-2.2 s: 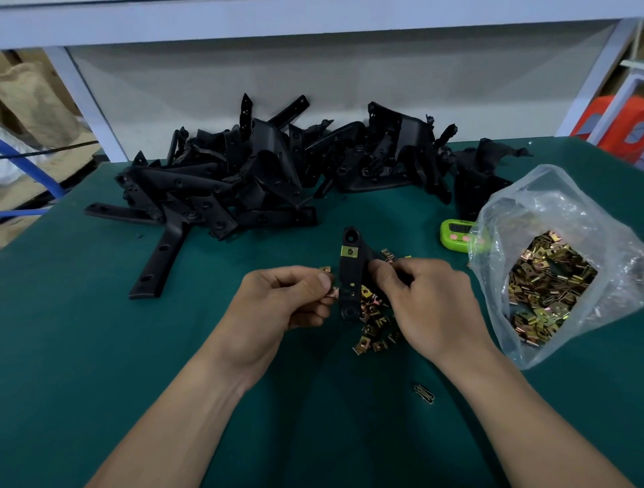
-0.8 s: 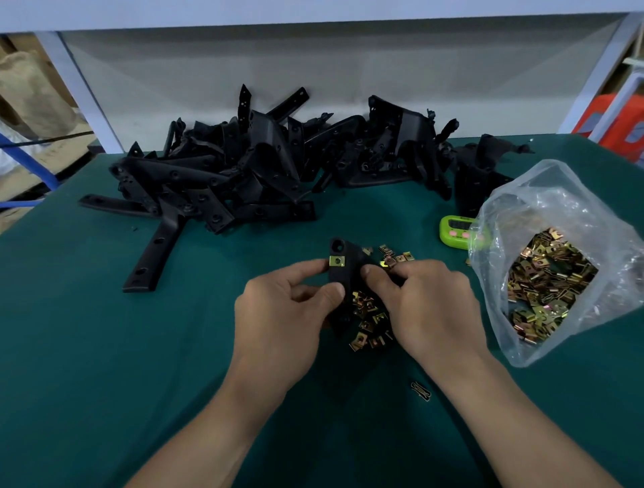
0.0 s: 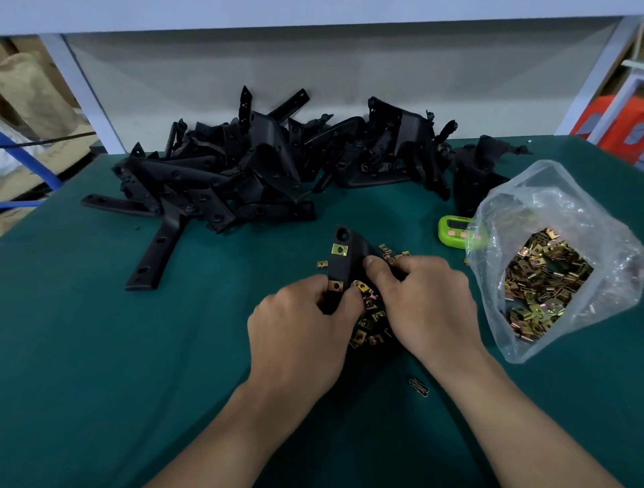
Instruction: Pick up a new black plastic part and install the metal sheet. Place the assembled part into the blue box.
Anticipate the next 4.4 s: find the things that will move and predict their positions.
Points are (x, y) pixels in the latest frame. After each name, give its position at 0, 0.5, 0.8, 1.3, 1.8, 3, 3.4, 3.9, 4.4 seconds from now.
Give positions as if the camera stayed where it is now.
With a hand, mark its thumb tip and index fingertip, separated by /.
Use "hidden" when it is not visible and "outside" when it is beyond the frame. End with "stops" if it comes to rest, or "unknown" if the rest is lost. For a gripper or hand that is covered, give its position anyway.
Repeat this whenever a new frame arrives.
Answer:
black plastic angled bracket: (350, 257) (354, 247) (404, 267) outside hidden hidden hidden hidden hidden
small brass metal clip: (335, 286) (326, 271) hidden hidden hidden hidden hidden hidden hidden
black plastic angled bracket: (370, 177) (370, 177) (370, 177) (370, 177) (370, 177) (370, 177) (345, 172) (343, 222) (343, 256)
left hand: (356, 283)/(342, 304) (339, 276)/(334, 295) (379, 244)/(390, 229) outside outside (293, 242)/(297, 215) (347, 256)/(353, 236) (311, 244)/(314, 246) (308, 274)/(312, 270)
right hand: (372, 251)/(391, 291) (367, 251)/(384, 294) (402, 299)/(415, 326) outside unknown

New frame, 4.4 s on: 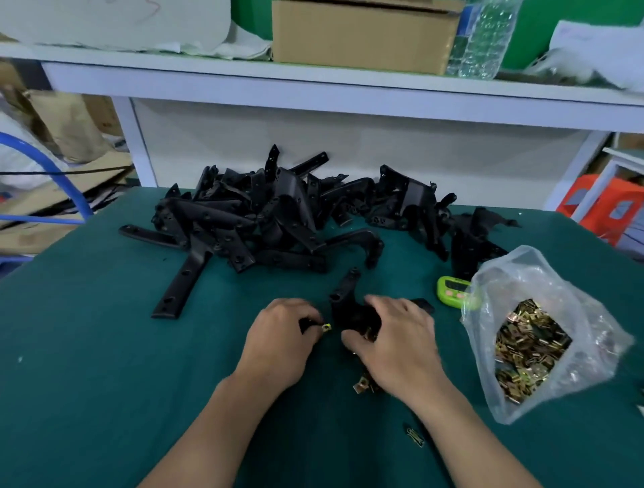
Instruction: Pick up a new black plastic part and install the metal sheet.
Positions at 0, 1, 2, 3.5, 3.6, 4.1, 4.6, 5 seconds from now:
black plastic angled bracket: (354, 310) (373, 316) (381, 315) (360, 323) stops
small brass metal clip: (326, 327) (332, 313) hidden (317, 291) (318, 292) (324, 299) (330, 306) (335, 312)
left hand: (319, 322)/(323, 318) (335, 317)/(334, 316) (305, 306)/(313, 316) (315, 297)/(325, 284) (321, 300)/(329, 289) (339, 307)/(348, 305) (341, 308)/(336, 305) (332, 311)/(347, 300)
right hand: (342, 326)/(362, 295) (360, 343)/(375, 352) (363, 338)/(377, 347) (370, 357)/(345, 334) (369, 356)/(344, 333) (366, 353)/(353, 343) (366, 352)/(344, 334) (372, 353)/(351, 343)

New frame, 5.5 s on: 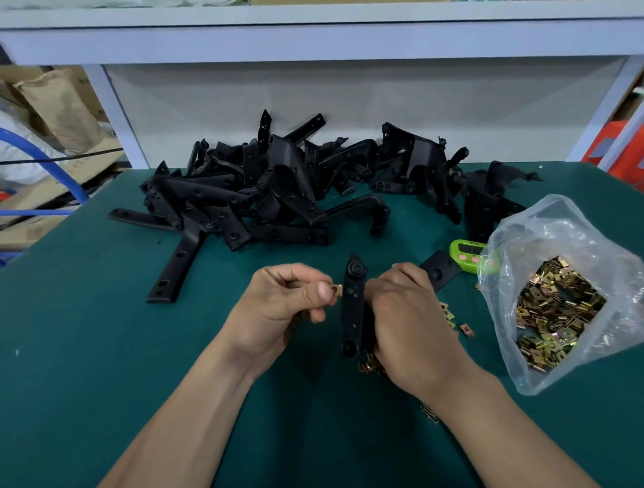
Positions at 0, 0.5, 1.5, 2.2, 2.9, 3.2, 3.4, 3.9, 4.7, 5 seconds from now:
black plastic angled bracket: (355, 307) (355, 312) (352, 323) (355, 308) (371, 297) (368, 298) (370, 297) (390, 286) (374, 286) (372, 291)
small brass metal clip: (336, 290) (338, 294) (344, 308) (351, 293) (373, 276) (370, 277) (371, 277) (400, 262) (392, 262) (390, 270)
small brass metal clip: hidden hidden hidden hidden (290, 293) (294, 280) (310, 287) (354, 307) hidden hidden
left hand: (338, 295)/(330, 289) (341, 295)/(331, 291) (349, 308)/(346, 286) (370, 301)/(363, 284) (295, 298)/(294, 288) (287, 277)/(289, 294) (287, 276)/(289, 290) (345, 304)/(355, 305) (337, 303)/(343, 310) (320, 308)/(337, 311)
right hand: (380, 326)/(360, 326) (378, 319)/(365, 331) (376, 327)/(369, 342) (374, 331)/(360, 324) (401, 331)/(386, 324) (396, 334)/(382, 328) (395, 332)/(383, 328) (357, 309)/(347, 300) (360, 307)/(375, 318) (344, 310)/(351, 303)

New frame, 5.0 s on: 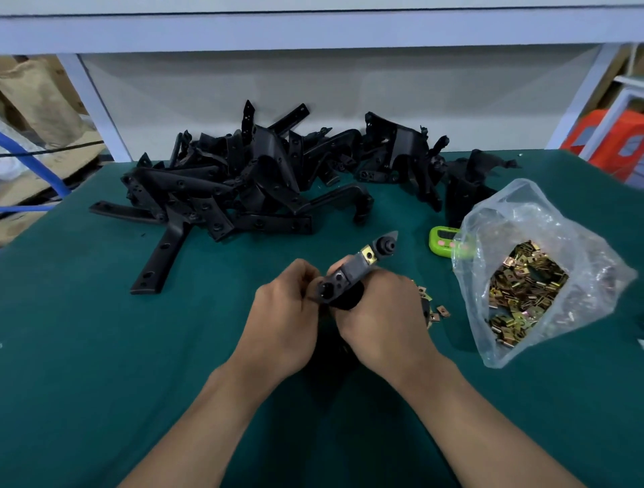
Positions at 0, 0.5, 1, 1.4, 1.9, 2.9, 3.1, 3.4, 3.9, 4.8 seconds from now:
black plastic angled bracket: (352, 276) (372, 269) (357, 282) (354, 285) (352, 288) (355, 282) (355, 281) (354, 285) (354, 294) (350, 300)
small brass metal clip: (369, 256) (391, 244) (363, 262) (355, 266) (352, 270) (357, 262) (358, 261) (355, 267) (352, 278) (348, 283)
small brass metal clip: hidden hidden (331, 286) (333, 299) (330, 301) (334, 292) (334, 293) (332, 296) (334, 310) (331, 316)
left hand: (304, 294)/(319, 296) (291, 262)/(297, 287) (331, 293)/(328, 275) (335, 298)/(341, 288) (328, 298)/(337, 281) (332, 292)/(333, 274) (332, 294)/(335, 273) (328, 295)/(332, 275) (326, 306)/(335, 281) (321, 313)/(338, 278)
right hand: (326, 294)/(333, 288) (353, 291)/(372, 299) (374, 312)/(356, 309) (371, 301)/(357, 306) (374, 306)/(355, 309) (352, 309)/(359, 312) (349, 307)/(357, 315) (364, 311)/(358, 313) (373, 311)/(364, 315) (372, 310)/(368, 317)

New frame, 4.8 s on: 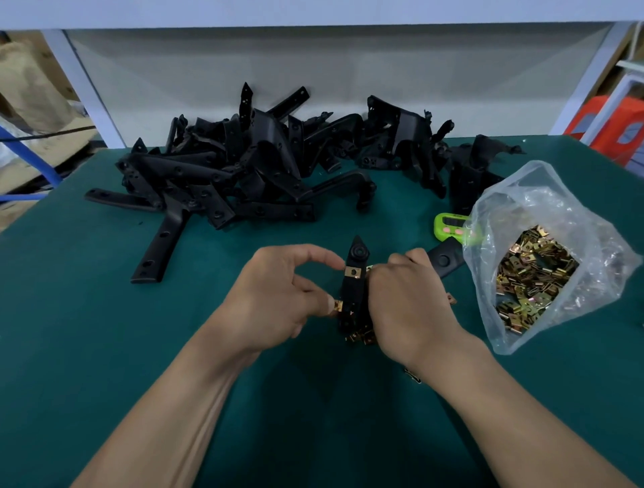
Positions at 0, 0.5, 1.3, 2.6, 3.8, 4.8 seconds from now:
black plastic angled bracket: (355, 290) (361, 278) (358, 282) (364, 270) (356, 281) (362, 273)
small brass metal clip: (353, 273) (362, 261) (358, 266) (368, 252) (358, 264) (364, 256)
small brass metal clip: (337, 306) (343, 290) (343, 298) (344, 281) (340, 297) (347, 285)
left hand: (327, 302)/(344, 267) (335, 292)/(338, 260) (337, 295)/(338, 274) (340, 278)/(350, 273) (330, 289)/(335, 266) (340, 275)/(335, 256)
right hand: (377, 299)/(374, 306) (389, 303)/(382, 308) (389, 302)/(383, 304) (387, 296)/(382, 294) (381, 303)/(380, 304) (387, 299)/(384, 300)

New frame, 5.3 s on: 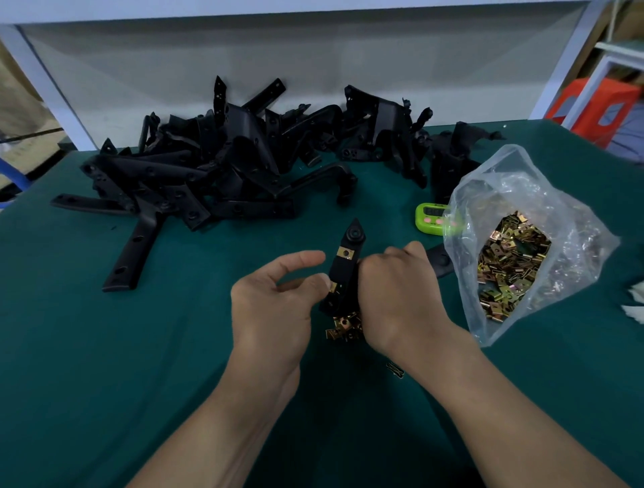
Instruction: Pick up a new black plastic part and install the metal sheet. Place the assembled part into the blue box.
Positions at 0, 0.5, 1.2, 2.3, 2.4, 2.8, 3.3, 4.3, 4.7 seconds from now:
black plastic angled bracket: (345, 271) (343, 262) (306, 275) outside outside hidden hidden hidden hidden
small brass metal clip: (345, 254) (351, 243) (308, 232) hidden hidden hidden hidden hidden hidden
small brass metal clip: (332, 287) (332, 272) (279, 247) hidden hidden hidden hidden hidden hidden
black plastic angled bracket: (326, 173) (326, 173) (326, 173) hidden hidden hidden hidden (314, 188) (338, 237)
left hand: (325, 279)/(321, 259) (351, 279)/(345, 288) (290, 251)/(292, 248) outside outside outside (467, 165)/(504, 157) (305, 283)/(312, 278) (272, 275)/(274, 266)
right hand: (373, 296)/(365, 297) (362, 293)/(365, 291) (331, 304)/(327, 279) outside outside outside (536, 184)/(527, 152) (330, 189)/(307, 179) (353, 200)/(344, 216)

